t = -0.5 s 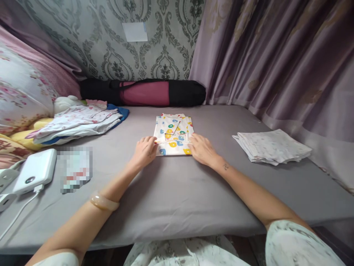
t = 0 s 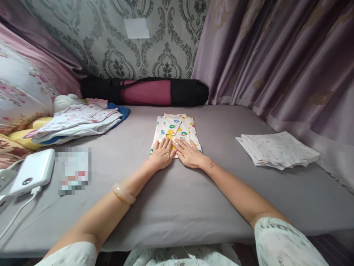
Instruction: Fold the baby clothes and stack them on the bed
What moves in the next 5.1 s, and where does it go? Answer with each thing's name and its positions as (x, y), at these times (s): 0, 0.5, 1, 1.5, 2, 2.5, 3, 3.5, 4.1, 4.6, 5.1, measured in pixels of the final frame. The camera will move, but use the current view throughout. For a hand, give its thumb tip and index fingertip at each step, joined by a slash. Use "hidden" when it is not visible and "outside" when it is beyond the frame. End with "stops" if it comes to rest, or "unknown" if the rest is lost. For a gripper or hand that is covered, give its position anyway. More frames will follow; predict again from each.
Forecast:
white baby garment with colorful letter print: (175, 136) (175, 136) (176, 135) (175, 136) (177, 135) (176, 134) (178, 136) (178, 156) (176, 142) stops
left hand: (175, 150)/(171, 141) (174, 151)/(170, 141) (168, 148)/(163, 139) (168, 149)/(164, 140) (174, 157)/(173, 157) (167, 154)/(170, 153) (151, 154)/(163, 149) (148, 177)/(159, 175) unknown
right hand: (176, 153)/(172, 143) (180, 151)/(178, 141) (186, 147)/(187, 137) (186, 147)/(188, 138) (180, 161)/(176, 151) (197, 151)/(187, 146) (205, 153)/(190, 147) (214, 177)/(196, 174) (196, 131)/(196, 135) (195, 130)/(194, 132) (196, 134)/(194, 130)

